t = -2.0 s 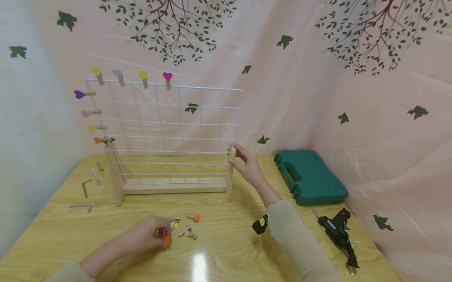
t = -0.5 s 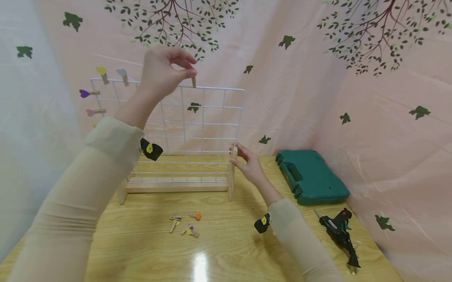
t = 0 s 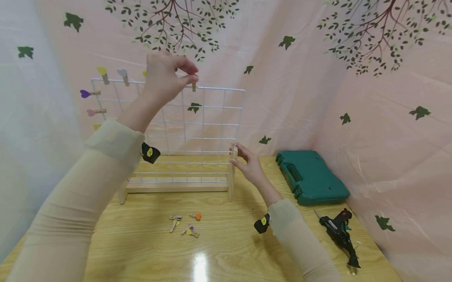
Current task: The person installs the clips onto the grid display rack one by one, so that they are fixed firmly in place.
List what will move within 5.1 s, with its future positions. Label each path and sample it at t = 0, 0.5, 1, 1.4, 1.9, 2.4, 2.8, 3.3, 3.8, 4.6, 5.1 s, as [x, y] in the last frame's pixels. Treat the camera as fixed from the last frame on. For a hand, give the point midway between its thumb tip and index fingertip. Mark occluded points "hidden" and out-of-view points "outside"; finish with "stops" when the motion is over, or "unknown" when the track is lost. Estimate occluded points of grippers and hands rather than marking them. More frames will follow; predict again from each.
orange heart clip: [196, 216] [196, 216] [196, 216] [196, 216] [196, 216] [196, 216] [196, 216] [196, 216] [196, 216] [196, 215] [201, 199]
left hand: [198, 73] [172, 93] [134, 150] [111, 162] [115, 153] [118, 155] [118, 158] stops
right hand: [232, 152] [232, 151] [231, 151] [231, 152] [232, 152] [232, 152] [233, 152] [230, 169] [199, 207] [194, 215] [199, 197]

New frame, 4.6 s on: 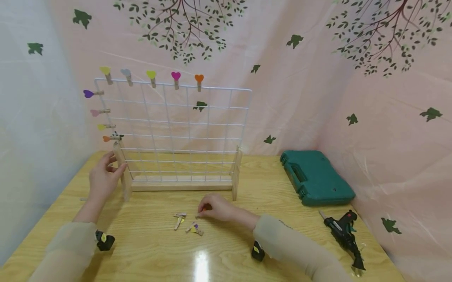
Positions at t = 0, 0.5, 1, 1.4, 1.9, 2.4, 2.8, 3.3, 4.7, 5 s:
orange heart clip: [201, 214] [207, 198] [224, 118] [224, 78] [220, 85] stops
yellow heart clip: [197, 232] [197, 232] [197, 232] [197, 232] [197, 232] [197, 232] [197, 232] [197, 232] [228, 165] [245, 108]
right hand: [199, 214] [205, 196] [223, 115] [226, 69] [219, 77] [209, 90] [195, 167] [194, 226] [225, 162] [246, 104]

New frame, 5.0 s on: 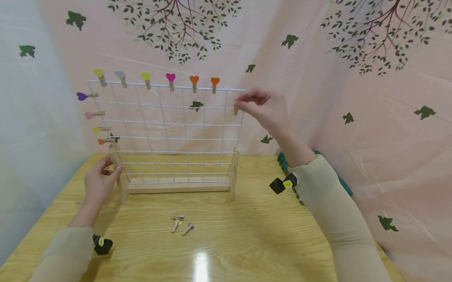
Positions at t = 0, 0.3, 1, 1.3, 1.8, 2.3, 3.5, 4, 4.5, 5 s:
yellow heart clip: [236, 108] [238, 87] stops
purple heart clip: [189, 230] [189, 230] [189, 230] [189, 230] [189, 230] [189, 230] [199, 212] [222, 168] [250, 124] [252, 105]
right hand: [236, 103] [240, 79] [236, 78] [234, 81] [200, 163] [188, 221] [197, 213] [223, 170] [254, 120] [255, 101]

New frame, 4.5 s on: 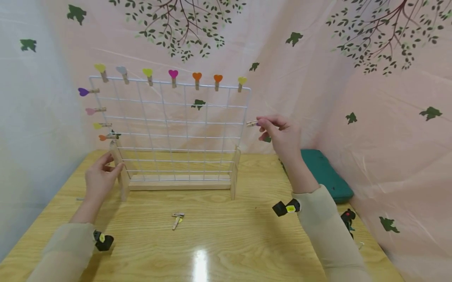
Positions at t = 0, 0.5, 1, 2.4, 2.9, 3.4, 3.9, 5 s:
purple heart clip: [254, 123] [256, 104] stops
pale blue heart clip: [179, 215] [179, 215] [179, 215] [179, 215] [178, 215] [182, 213] [197, 195] [251, 119]
right hand: [259, 119] [260, 100] [257, 100] [188, 207] [179, 217] [182, 215] [197, 196] [253, 119]

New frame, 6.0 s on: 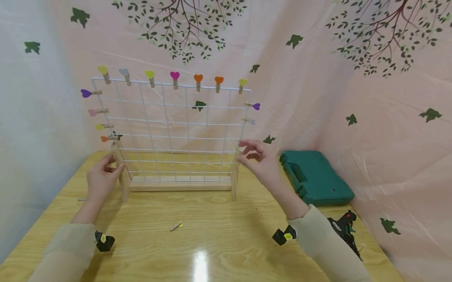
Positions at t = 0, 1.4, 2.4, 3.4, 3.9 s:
yellow heart clip: [177, 226] [178, 225] [202, 197] [249, 142] [249, 136]
right hand: [239, 150] [178, 226] [199, 198] [251, 143] [250, 138]

